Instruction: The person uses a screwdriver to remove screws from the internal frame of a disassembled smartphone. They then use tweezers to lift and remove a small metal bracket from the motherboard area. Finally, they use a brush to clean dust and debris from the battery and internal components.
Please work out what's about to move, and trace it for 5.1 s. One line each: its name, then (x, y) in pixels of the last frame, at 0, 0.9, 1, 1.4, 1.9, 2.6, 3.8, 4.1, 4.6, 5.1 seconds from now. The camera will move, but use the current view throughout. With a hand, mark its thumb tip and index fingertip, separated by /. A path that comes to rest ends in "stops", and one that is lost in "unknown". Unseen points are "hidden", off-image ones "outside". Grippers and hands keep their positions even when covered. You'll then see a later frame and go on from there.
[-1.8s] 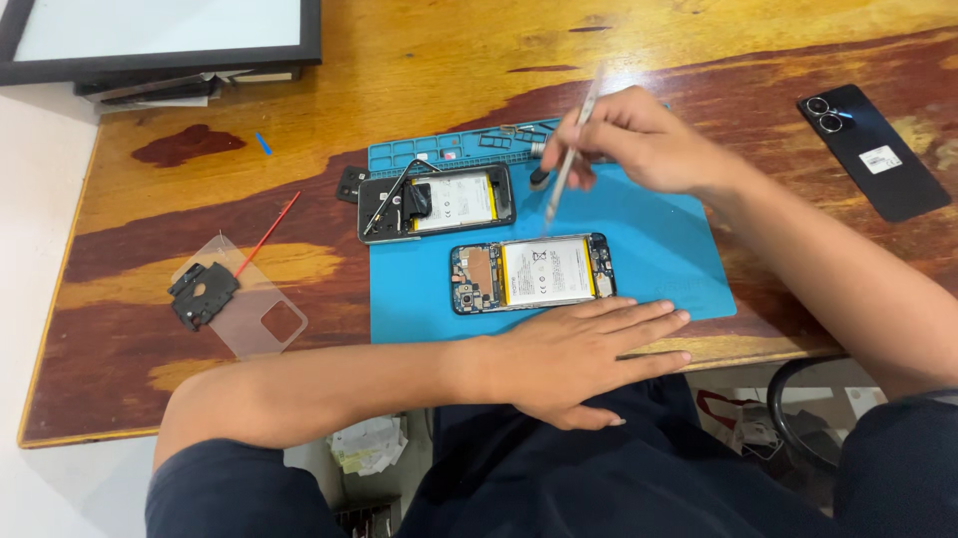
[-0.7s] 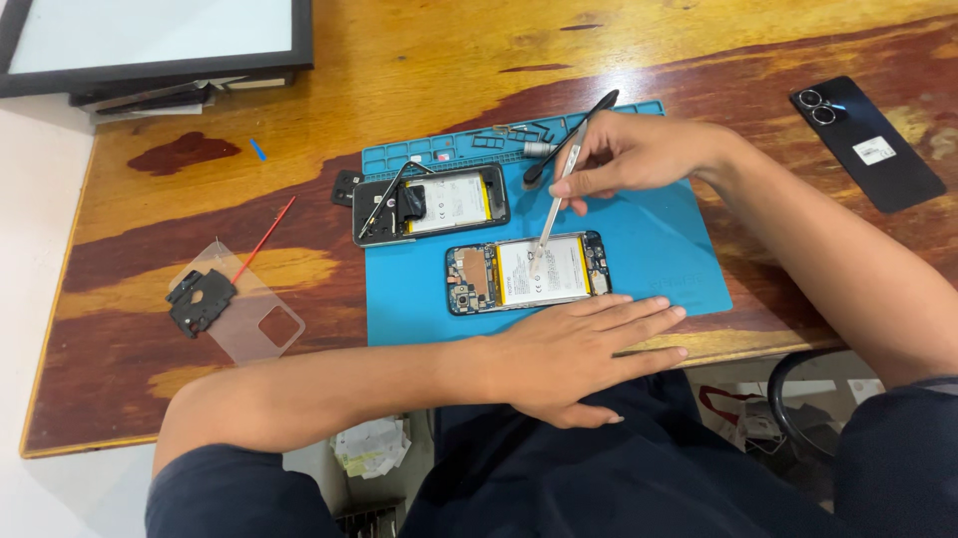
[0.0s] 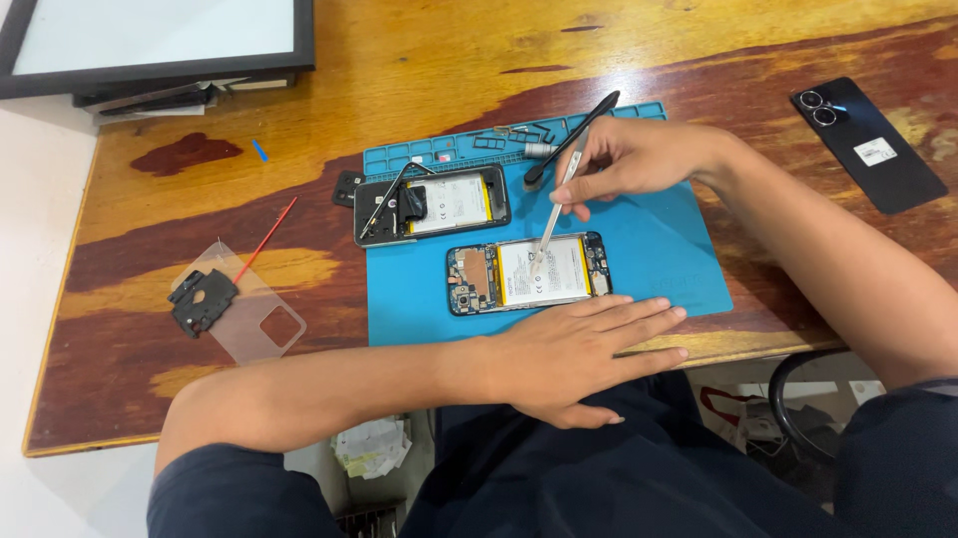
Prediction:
slim silver metal tool: (563, 191) (576, 179) (578, 174) (573, 179) (564, 188) (582, 154) (596, 129) (611, 78) (595, 101) (596, 103)
black cleaning brush: (573, 134) (573, 134) (573, 134) (573, 134) (573, 134) (573, 134) (582, 96) (568, 89) (505, 236) (468, 232)
black phone housing with battery: (433, 205) (433, 205) (433, 205) (433, 205) (433, 205) (433, 205) (410, 209) (445, 198) stops
left hand: (608, 423)/(682, 351) (611, 424)/(684, 353) (612, 424)/(686, 352) (611, 424)/(685, 352) (611, 424)/(685, 353) (610, 425)/(684, 354) (580, 159)/(561, 105) (498, 93)/(486, 116) (451, 221)/(430, 227) (452, 173)/(424, 198)
right hand: (558, 199)/(572, 217) (569, 185)/(584, 206) (568, 182)/(583, 203) (566, 187)/(577, 204) (559, 204)/(576, 222) (577, 143)/(572, 163) (572, 152)/(547, 146) (625, 148)/(571, 92) (556, 121)/(571, 117) (555, 128)/(569, 118)

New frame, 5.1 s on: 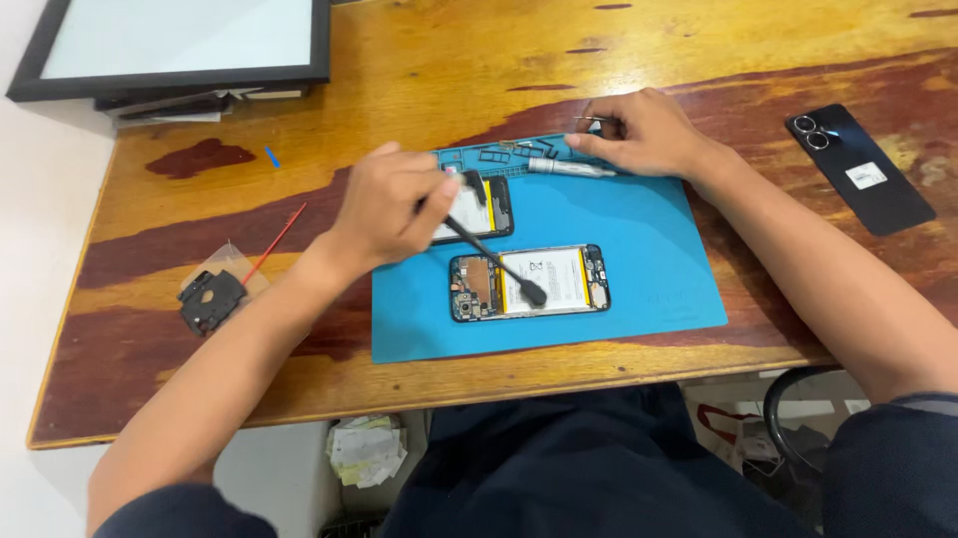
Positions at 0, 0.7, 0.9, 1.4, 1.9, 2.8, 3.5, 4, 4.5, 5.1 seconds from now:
black cleaning brush: (472, 241) (497, 233) (482, 231) (500, 240) (508, 241) (479, 239) (512, 252) (513, 268) (516, 287) (523, 293)
left hand: (457, 184)/(429, 207) (499, 205)/(452, 197) (487, 206)/(439, 196) (496, 240)/(482, 228) (507, 227)/(464, 244) (478, 233)/(442, 245) (513, 248)/(471, 267) (511, 265)/(471, 282) (511, 284)/(471, 303) (517, 290)/(477, 309)
right hand: (558, 144)/(572, 134) (562, 160)/(574, 132) (561, 160)/(573, 132) (561, 158)/(572, 121) (559, 151)/(568, 108) (555, 152)/(563, 114) (549, 150)/(560, 115) (548, 151)/(560, 114) (545, 150)/(556, 119) (542, 150)/(553, 118)

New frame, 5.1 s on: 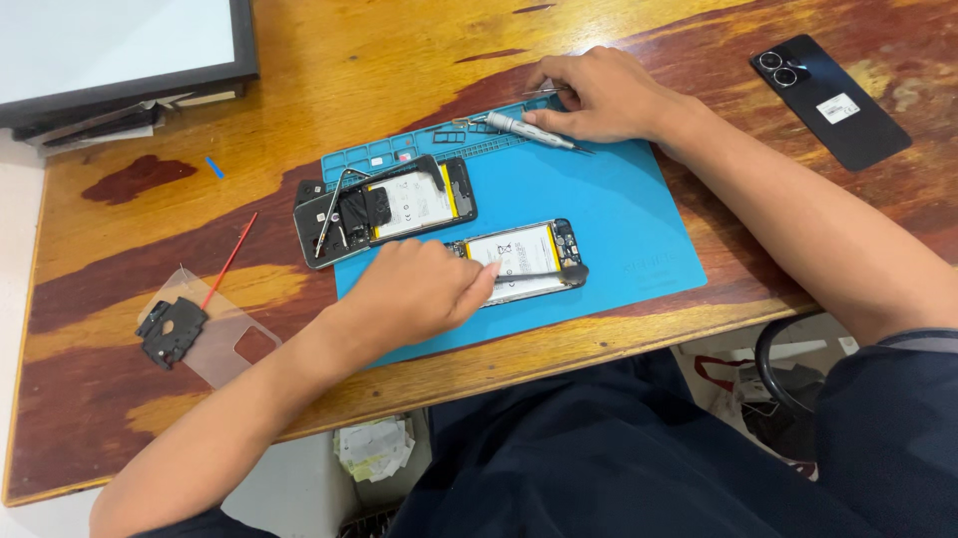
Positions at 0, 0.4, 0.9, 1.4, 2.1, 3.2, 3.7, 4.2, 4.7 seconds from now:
slim silver metal tool: (542, 91) (545, 91) (545, 92) (544, 93) (551, 153) (541, 168) (537, 167) stops
black cleaning brush: (497, 278) (401, 244) (382, 215) (385, 215) (405, 219) (403, 218) (401, 217) (394, 217) (390, 220)
left hand: (494, 273)/(457, 297) (383, 226)/(373, 230) (362, 202)/(355, 210) (365, 202)/(344, 215) (405, 207)/(370, 225) (401, 206)/(362, 225) (400, 205)/(361, 223) (393, 207)/(356, 218) (387, 208)/(346, 219)
right hand: (502, 123)/(510, 86) (507, 123)/(517, 89) (507, 123)/(516, 87) (508, 123)/(523, 89) (512, 181)/(540, 171) (506, 223)/(524, 204) (498, 228)/(516, 203) (488, 232)/(512, 208) (483, 237)/(509, 211)

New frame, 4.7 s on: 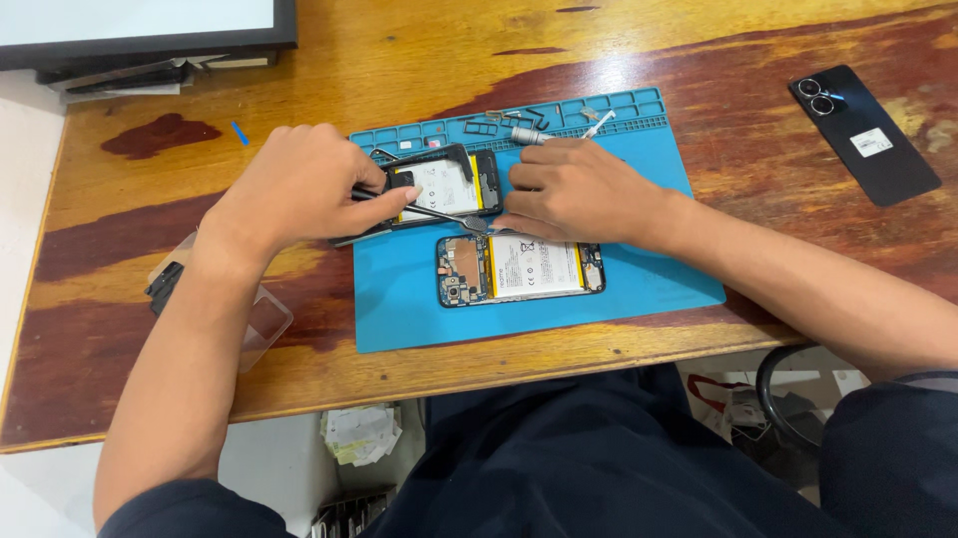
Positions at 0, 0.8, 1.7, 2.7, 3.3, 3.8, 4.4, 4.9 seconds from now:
slim silver metal tool: (555, 172) (566, 158) (574, 140) stops
black cleaning brush: (409, 206) (416, 212) (411, 212) (378, 211) (379, 206) (384, 209) (422, 240) (395, 199)
left hand: (408, 194)/(365, 201) (419, 205)/(376, 204) (413, 206)/(375, 193) (372, 200)/(314, 198) (372, 191)/(316, 193) (378, 190)/(323, 187) (428, 226)/(357, 224) (398, 185)/(342, 198)
right hand: (500, 234)/(528, 211) (513, 201)/(532, 187) (513, 169)/(541, 166) (512, 165)/(534, 157) stops

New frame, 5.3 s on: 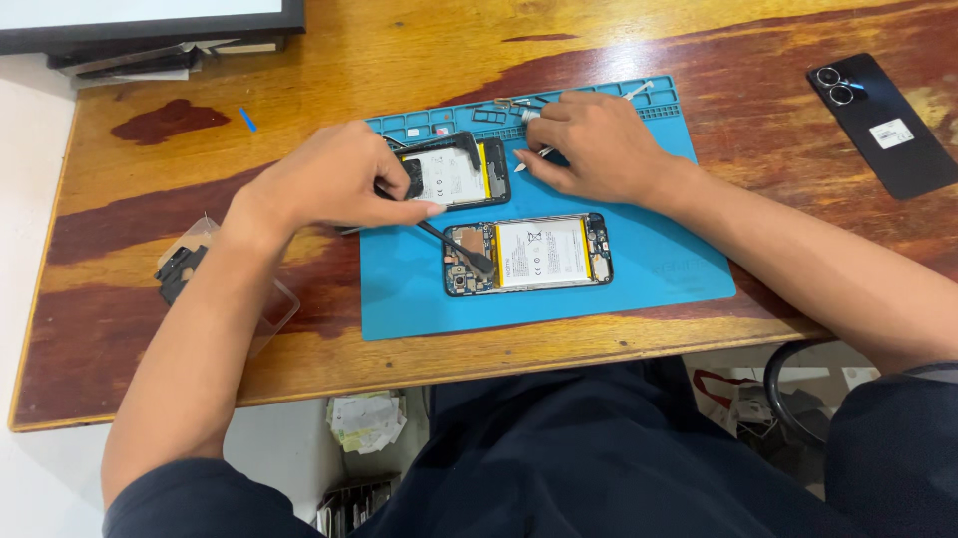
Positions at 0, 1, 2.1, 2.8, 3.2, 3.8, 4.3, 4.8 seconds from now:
black cleaning brush: (425, 226) (426, 202) (414, 197) (414, 238) (397, 206) (394, 205) (398, 204) (415, 202)
left hand: (429, 214)/(370, 213) (424, 185)/(373, 197) (418, 177)/(366, 185) (415, 226)/(361, 216) (399, 191)/(348, 186) (392, 187)/(342, 180) (398, 187)/(349, 184) (415, 185)/(366, 188)

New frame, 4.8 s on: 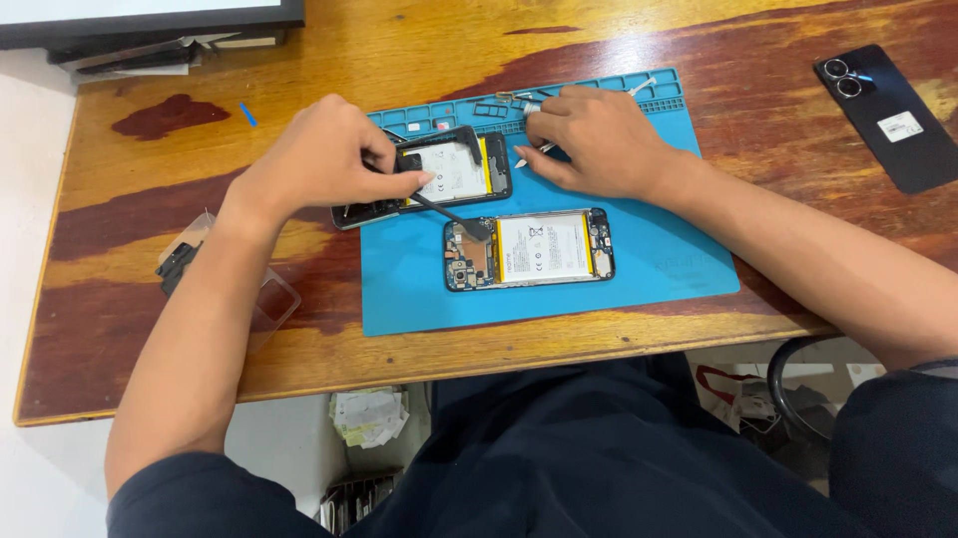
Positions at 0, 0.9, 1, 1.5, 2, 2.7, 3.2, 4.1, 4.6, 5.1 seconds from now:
black cleaning brush: (416, 197) (385, 183) (387, 185) (396, 190) (413, 198) (424, 203) (435, 223) (412, 182) (409, 196) (406, 211)
left hand: (416, 180)/(367, 183) (383, 166)/(332, 168) (384, 169)/(334, 170) (389, 170)/(343, 167) (412, 184)/(359, 182) (429, 189)/(372, 195) (432, 206)/(385, 201) (411, 159)/(368, 168) (412, 193)/(360, 197) (411, 210)/(349, 212)

